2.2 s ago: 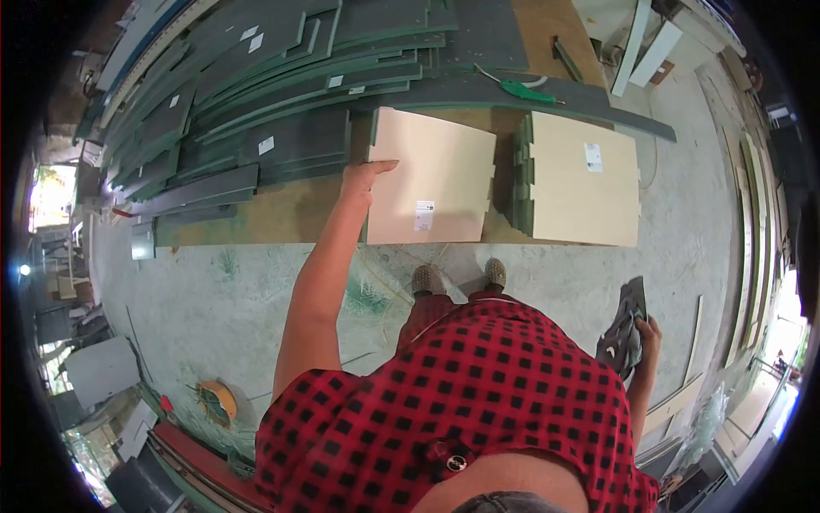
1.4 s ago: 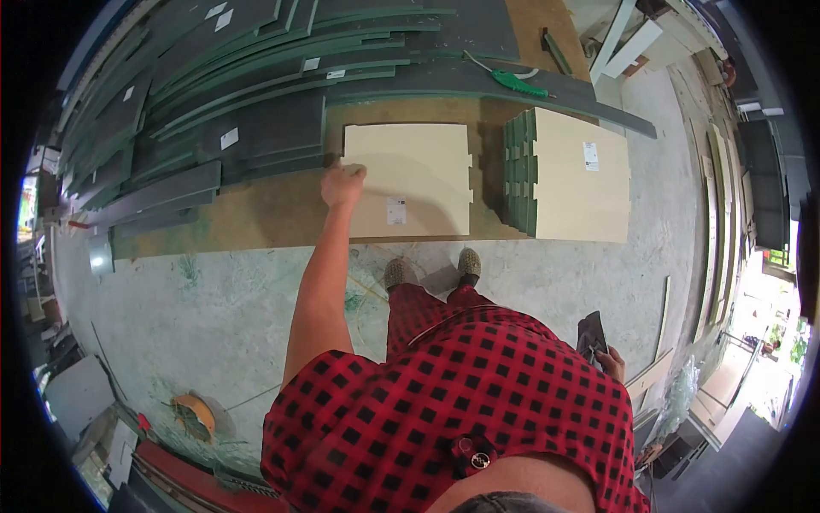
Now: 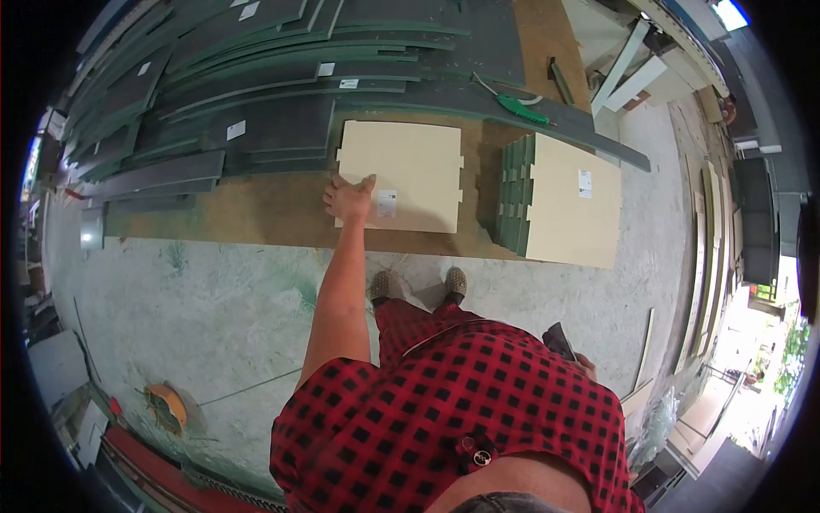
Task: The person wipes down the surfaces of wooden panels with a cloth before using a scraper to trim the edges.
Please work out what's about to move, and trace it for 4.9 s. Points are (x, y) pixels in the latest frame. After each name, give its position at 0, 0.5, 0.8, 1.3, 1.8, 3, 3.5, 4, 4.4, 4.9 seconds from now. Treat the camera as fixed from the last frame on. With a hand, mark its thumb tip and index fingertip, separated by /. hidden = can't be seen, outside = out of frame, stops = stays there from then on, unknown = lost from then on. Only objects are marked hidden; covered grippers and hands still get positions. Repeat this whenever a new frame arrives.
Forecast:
grey-blue cloth: (559, 342) (599, 348) (617, 310) (607, 293) (599, 305) (560, 237) (555, 241) (570, 227) (622, 237) (568, 231)
left hand: (373, 180)/(332, 176) (395, 177)/(358, 159) (541, 233)/(523, 205) (557, 228)/(528, 201) (545, 234)/(535, 218) (504, 220)/(526, 232) (510, 235)/(513, 236) (526, 246)/(520, 239) stops
right hand: (569, 364)/(567, 353) (610, 341)/(619, 321) (629, 292)/(627, 278) (607, 270)/(611, 256) (608, 278)/(608, 265) (525, 264)/(528, 238) (537, 268)/(538, 244) (559, 248)/(560, 226) (624, 238)/(626, 229) (554, 252)/(555, 224)

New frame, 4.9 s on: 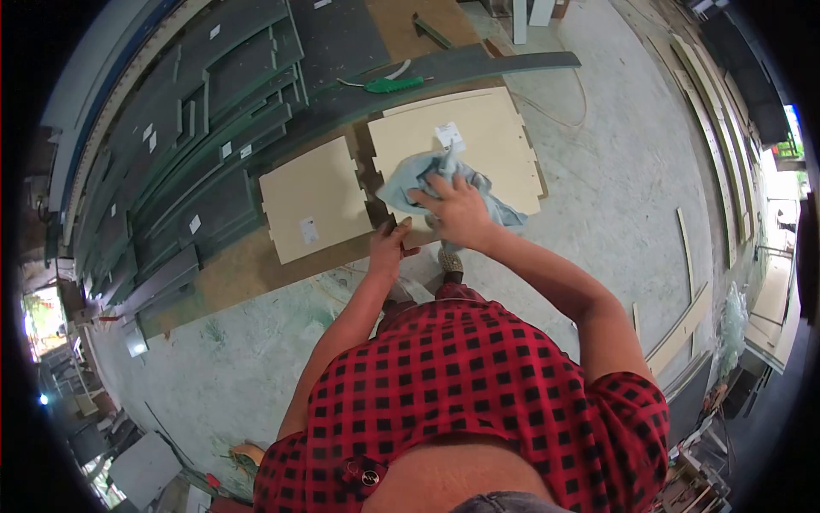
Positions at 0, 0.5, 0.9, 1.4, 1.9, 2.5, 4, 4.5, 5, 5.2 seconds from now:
grey-blue cloth: (438, 187) (518, 131) (442, 193) (576, 201) (546, 249) (528, 249) (544, 235) (533, 251) (566, 176) (414, 210)
beige notched panel with label: (459, 154) (452, 167) (460, 152) (457, 165) (459, 164) (445, 146) (453, 180) (434, 202) (409, 221) (395, 236)
left hand: (406, 221)/(407, 220) (408, 220)/(409, 219) (407, 220)/(407, 215) (402, 214)/(399, 210) (392, 138)/(388, 148) (367, 110)/(361, 123) (332, 173)/(341, 166) (287, 186)/(328, 172) (269, 199)/(306, 193) (270, 204)/(302, 193)
right hand: (433, 215)/(414, 189) (517, 111)/(519, 102) (440, 223)/(420, 199) (580, 186)/(586, 170) (540, 210)/(532, 210) (520, 217)/(512, 203) (535, 209)/(530, 187) (521, 219)/(517, 190) (585, 162)/(566, 135) (423, 212)/(392, 188)

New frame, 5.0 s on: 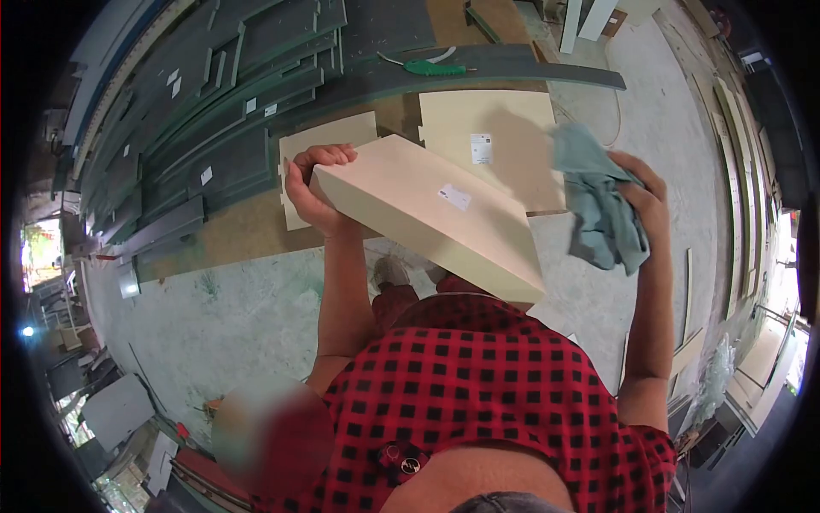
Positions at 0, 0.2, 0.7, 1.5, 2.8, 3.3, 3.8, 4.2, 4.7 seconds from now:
grey-blue cloth: (600, 201) (444, 208) (485, 182) (516, 257) (395, 234) (397, 214) (388, 214) (386, 232) (428, 143)
beige notched panel with label: (433, 215) (416, 227) (435, 213) (477, 149) (337, 186) (344, 177) (339, 174) (333, 168) (329, 169)
left hand: (288, 167)/(330, 167) (288, 172)/(325, 166) (295, 156)/(330, 155) (334, 76)/(384, 89) (274, 171)/(277, 180) (292, 160)/(290, 172) (290, 163)/(274, 173) (290, 170)/(266, 167) (386, 146)/(439, 159)
right hand: (621, 193)/(608, 160) (453, 212)/(425, 181) (474, 172)/(471, 165) (511, 223)/(514, 210) (360, 197)/(386, 198) (359, 181)/(386, 182) (350, 179)/(378, 181) (374, 190)/(384, 200) (448, 129)/(450, 112)

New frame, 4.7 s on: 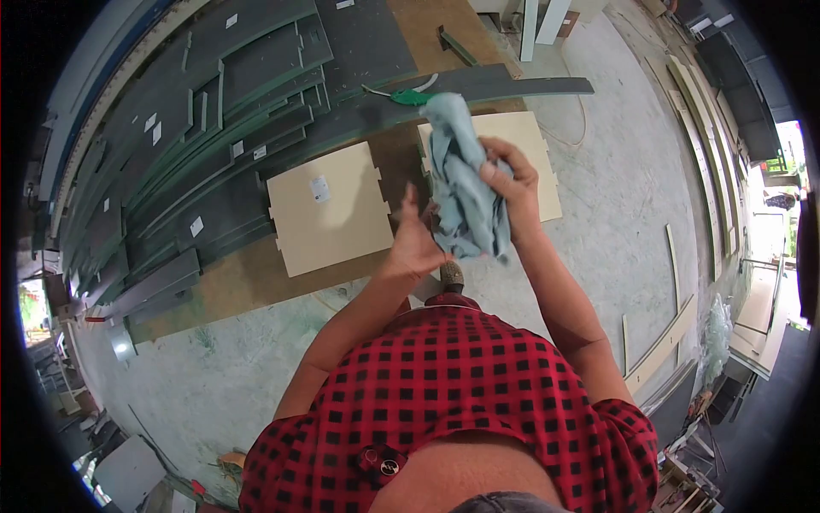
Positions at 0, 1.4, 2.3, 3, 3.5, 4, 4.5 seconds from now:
grey-blue cloth: (464, 180) (461, 186) (472, 217) (494, 151) (543, 136) (584, 216) (558, 210)
beige notched panel with label: (512, 154) (498, 168) (494, 168) (495, 175) (490, 175) (491, 173) (495, 168)
left hand: (414, 183)/(459, 190) (456, 230)/(437, 215) (449, 238)/(446, 228) (459, 231)/(440, 215) (455, 233)/(432, 215) (455, 193)/(446, 184) (460, 184)/(453, 181)
right hand: (484, 166)/(479, 150) (460, 208)/(443, 188) (478, 244)/(468, 223) (499, 171)/(500, 146) (552, 137)/(555, 124) (588, 205)/(575, 182) (554, 199)/(547, 196)

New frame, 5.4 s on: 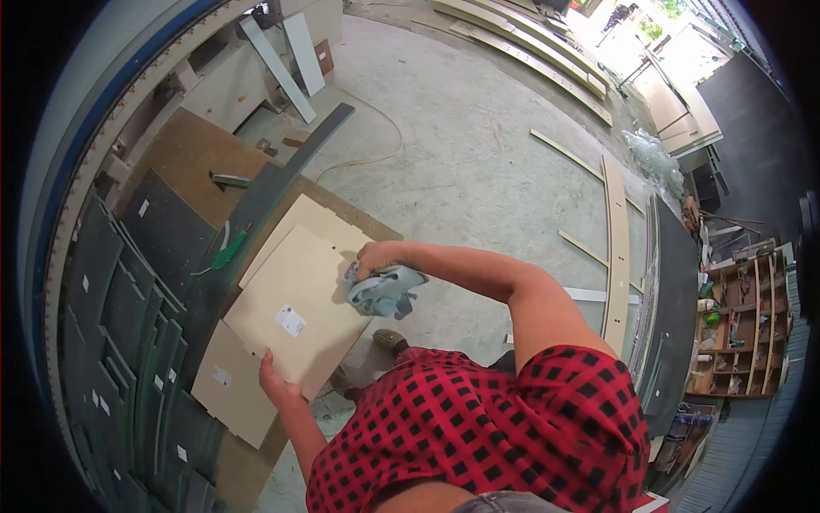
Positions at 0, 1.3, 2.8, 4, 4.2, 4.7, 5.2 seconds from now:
grey-blue cloth: (383, 290) (279, 390) (288, 332) (304, 310) (302, 316) (336, 240) (313, 228)
beige notched panel with label: (300, 312) (235, 389) stops
beige notched panel with label: (307, 213) (307, 213) (307, 213) (310, 263) (311, 265) (306, 274) (307, 273)
left hand: (267, 353)/(271, 345) (214, 418)/(218, 418) (308, 363)/(288, 354) (321, 337)/(309, 332) (327, 345)/(308, 334) (325, 338)/(306, 332) (322, 337)/(302, 331)
right hand: (367, 288)/(362, 282) (261, 388)/(264, 376) (289, 330)/(265, 303) (311, 319)/(287, 295) (309, 338)/(282, 326) (332, 234)/(326, 209) (312, 224)/(302, 204)

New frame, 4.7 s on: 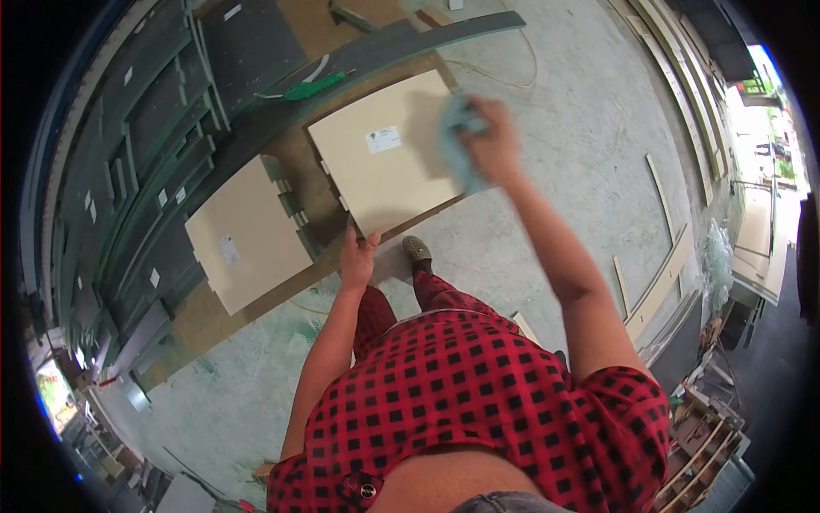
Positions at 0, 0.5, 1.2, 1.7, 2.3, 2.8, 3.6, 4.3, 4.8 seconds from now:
grey-blue cloth: (461, 141) (433, 111) (508, 194) (494, 212) (495, 246) (490, 238) (332, 275) (288, 291) (325, 260)
beige notched panel with label: (389, 151) (392, 152) (397, 150) (396, 155) (395, 192) (400, 187) (249, 239) (240, 237) (241, 237)
left hand: (378, 233)/(358, 215) (378, 232)/(356, 212) (373, 209)/(343, 187) (378, 215)/(330, 195) (357, 231)/(328, 226) (343, 200)/(340, 212) (197, 258)/(204, 267) (201, 249)/(204, 266) (204, 254)/(197, 269)
right hand: (461, 132)/(470, 103) (435, 106)/(436, 79) (478, 170)/(467, 155) (465, 191)/(458, 168) (466, 225)/(469, 200) (465, 204)/(454, 205) (310, 259)/(306, 254) (270, 277)/(271, 270) (294, 230)/(304, 223)

